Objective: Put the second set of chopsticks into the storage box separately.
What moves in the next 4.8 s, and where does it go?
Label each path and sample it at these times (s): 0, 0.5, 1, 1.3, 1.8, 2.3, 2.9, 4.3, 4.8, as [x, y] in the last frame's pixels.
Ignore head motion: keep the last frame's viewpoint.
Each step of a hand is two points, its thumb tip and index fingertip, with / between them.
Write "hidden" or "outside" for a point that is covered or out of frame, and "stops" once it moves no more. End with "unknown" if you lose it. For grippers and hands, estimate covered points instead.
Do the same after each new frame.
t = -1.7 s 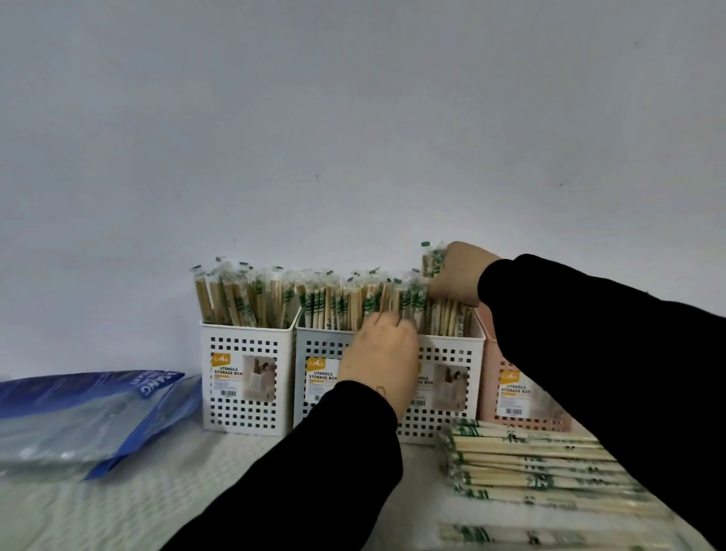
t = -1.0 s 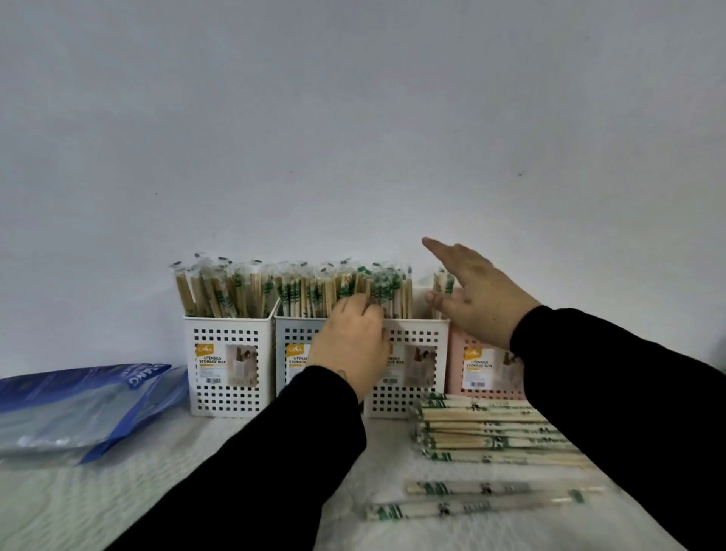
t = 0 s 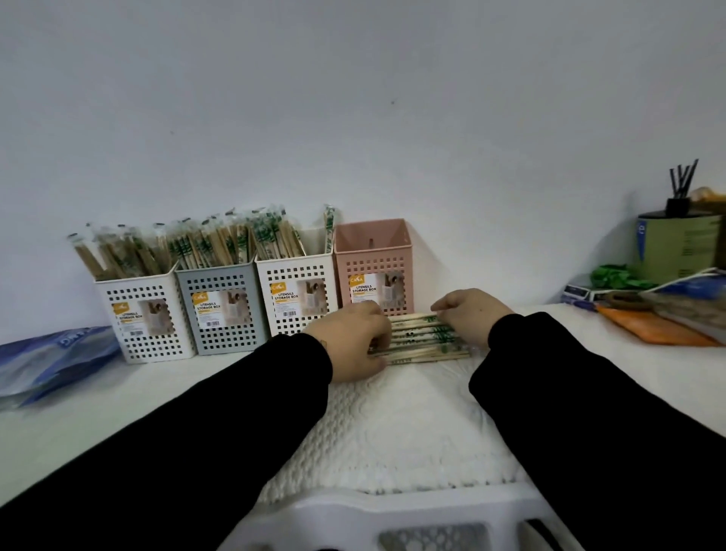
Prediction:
bundle of wrapped chopsticks: hidden hidden [395, 353] [391, 357] [374, 370] [322, 326] [279, 292] [278, 324] [330, 172]
bundle of wrapped chopsticks: hidden hidden hidden [402, 327] [390, 335] [370, 337] [395, 298] [417, 307] [418, 169]
left hand: [386, 357]/[386, 341] [390, 356]/[392, 329] [382, 362]/[387, 344] [379, 366]/[380, 350] [340, 368]/[345, 358] [303, 337]/[290, 340] [279, 296]/[278, 305] [283, 257]/[261, 275] [324, 135]/[319, 159]
right hand: [439, 309]/[431, 309] [431, 300]/[432, 319] [423, 295]/[424, 315] [414, 321]/[412, 317] [391, 352]/[381, 316] [393, 350]/[387, 337] [400, 305]/[396, 285] [411, 239]/[415, 262] [425, 123]/[424, 140]

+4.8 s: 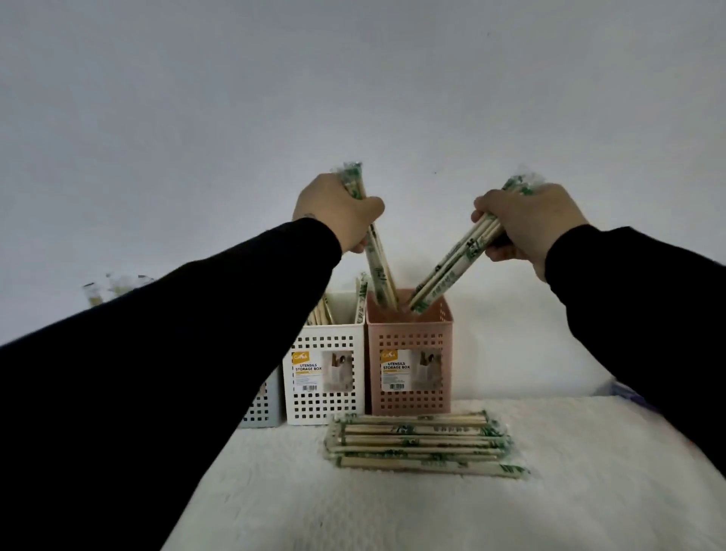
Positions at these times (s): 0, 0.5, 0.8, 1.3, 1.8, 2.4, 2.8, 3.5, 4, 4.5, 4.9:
bundle of wrapped chopsticks: [372, 241] [402, 305] [416, 309] [416, 309] [416, 309] [416, 309] [416, 309] [416, 309] hidden hidden hidden
bundle of wrapped chopsticks: [471, 247] [438, 308] [441, 309] [441, 309] [441, 309] [441, 309] [441, 309] [441, 309] hidden hidden hidden
bundle of wrapped chopsticks: [425, 457] [425, 457] [425, 457] [422, 470] [414, 486] [321, 343] [310, 374] [312, 391] [320, 273] [379, 279] [400, 290]
bundle of wrapped chopsticks: [414, 427] [414, 427] [414, 427] [425, 440] [414, 448] [450, 327] [455, 387] [446, 416] [460, 269] [438, 294] [422, 294]
left hand: [371, 204]/[363, 228] [411, 299]/[382, 273] [422, 460]/[418, 431] [415, 483]/[410, 453] [393, 503]/[383, 479] [344, 350]/[336, 357] [335, 320]/[329, 330] [334, 340]/[309, 358] [318, 235]/[314, 256] [389, 249]/[377, 263] [398, 306]/[378, 287]
right hand: [477, 200]/[476, 216] [428, 278]/[451, 278] [465, 352]/[467, 356] [439, 439]/[455, 432] [429, 455]/[434, 446] [443, 359]/[441, 350] [440, 329]/[449, 324] [441, 341]/[451, 361] [480, 243]/[472, 252] [436, 265]/[438, 270] [415, 283]/[427, 284]

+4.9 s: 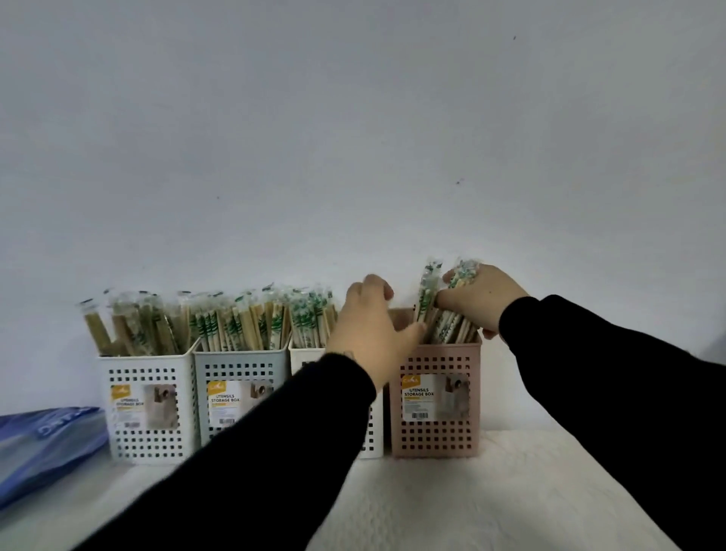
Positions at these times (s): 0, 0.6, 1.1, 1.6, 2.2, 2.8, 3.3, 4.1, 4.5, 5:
bundle of wrapped chopsticks: [453, 316] [427, 323] hidden hidden hidden hidden hidden hidden hidden hidden
left hand: [421, 327]/[397, 305] [389, 356]/[401, 331] [391, 357]/[402, 346] [397, 354]/[403, 342] [386, 355]/[397, 343] [418, 281]/[415, 305] [398, 276]/[401, 271] [420, 290]/[408, 284] [422, 291]/[415, 279] [423, 292]/[425, 312]
right hand: [438, 300]/[451, 302] [410, 298]/[417, 275] [456, 322]/[465, 286] [467, 352]/[461, 345] [422, 314]/[423, 283] [451, 286]/[445, 303] [436, 283]/[435, 309] [444, 293]/[455, 302] [443, 293]/[432, 280] [444, 301]/[433, 288]

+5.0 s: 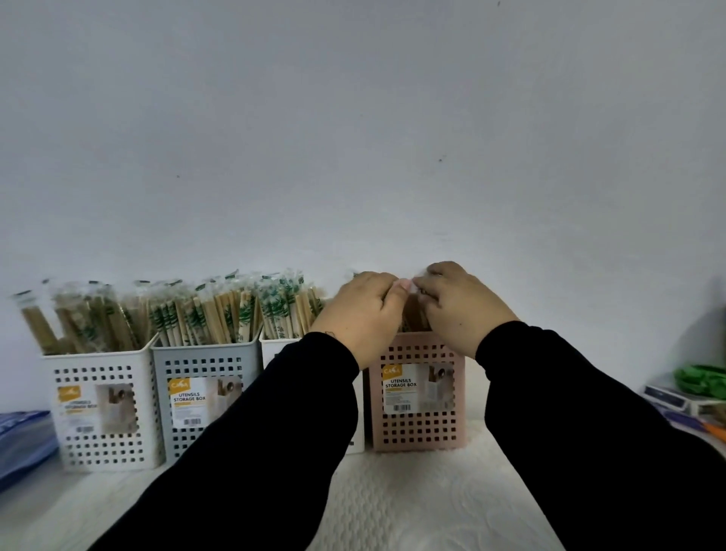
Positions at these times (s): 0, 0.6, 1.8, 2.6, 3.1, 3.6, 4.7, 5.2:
left hand: [403, 276]/[407, 298] [259, 248]/[274, 245] [290, 263]/[298, 252] [270, 252]/[281, 241] [194, 201]/[220, 219] [122, 204]/[155, 226] [173, 240]/[195, 240] [171, 246]/[193, 263]
right hand: [426, 286]/[415, 272] [371, 289]/[363, 257] [321, 260]/[321, 260] [305, 278]/[311, 281] [239, 268]/[237, 270] [168, 285]/[176, 289] [219, 262]/[218, 237] [183, 305]/[203, 258]

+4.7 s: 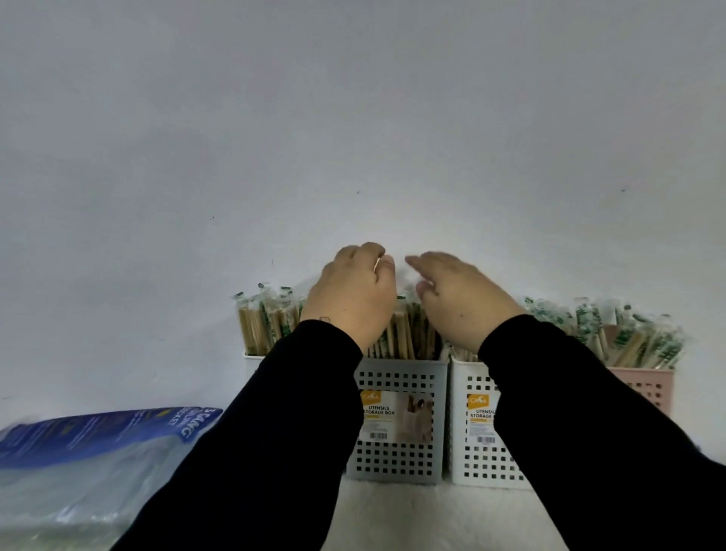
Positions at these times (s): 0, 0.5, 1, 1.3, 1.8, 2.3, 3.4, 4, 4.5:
left hand: [385, 255]/[385, 255] [379, 261]/[373, 277] [302, 196]/[307, 231] [211, 240]/[248, 269] [209, 243]/[259, 265] [273, 272]/[286, 256] [243, 280]/[261, 272] [333, 404]/[242, 323] [259, 388]/[216, 349]
right hand: [419, 279]/[405, 254] [395, 319]/[399, 273] [367, 293]/[357, 273] [336, 316]/[337, 298] [308, 303]/[334, 267] [311, 276]/[318, 259] [308, 285]/[302, 279] [389, 485]/[385, 472] [299, 471]/[308, 475]

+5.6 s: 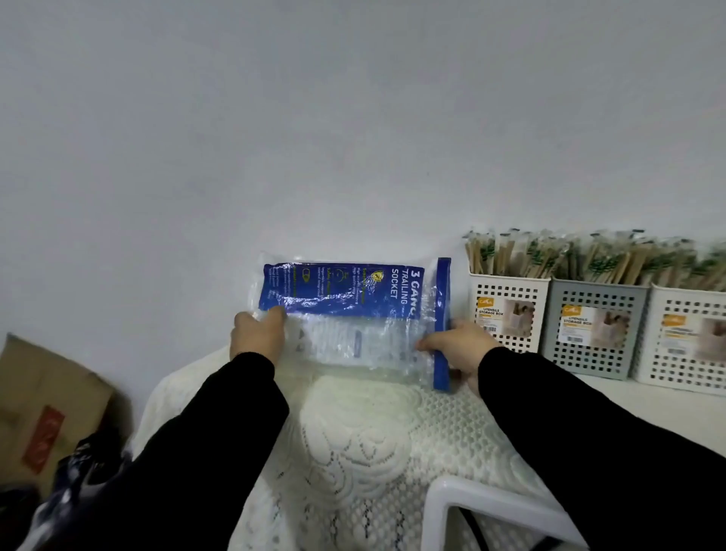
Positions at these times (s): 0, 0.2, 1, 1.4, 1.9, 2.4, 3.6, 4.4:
blue and clear plastic bag: [354, 318] [379, 305] outside outside outside outside outside outside
left hand: [279, 311]/[260, 321] [266, 320]/[274, 307] [593, 342]/[583, 381] [610, 397]/[578, 370] [677, 418]/[632, 383] [657, 412]/[627, 384] outside/[711, 400] outside
right hand: [413, 347]/[419, 338] [457, 303]/[457, 302] outside outside outside [706, 422]/[681, 407] outside outside

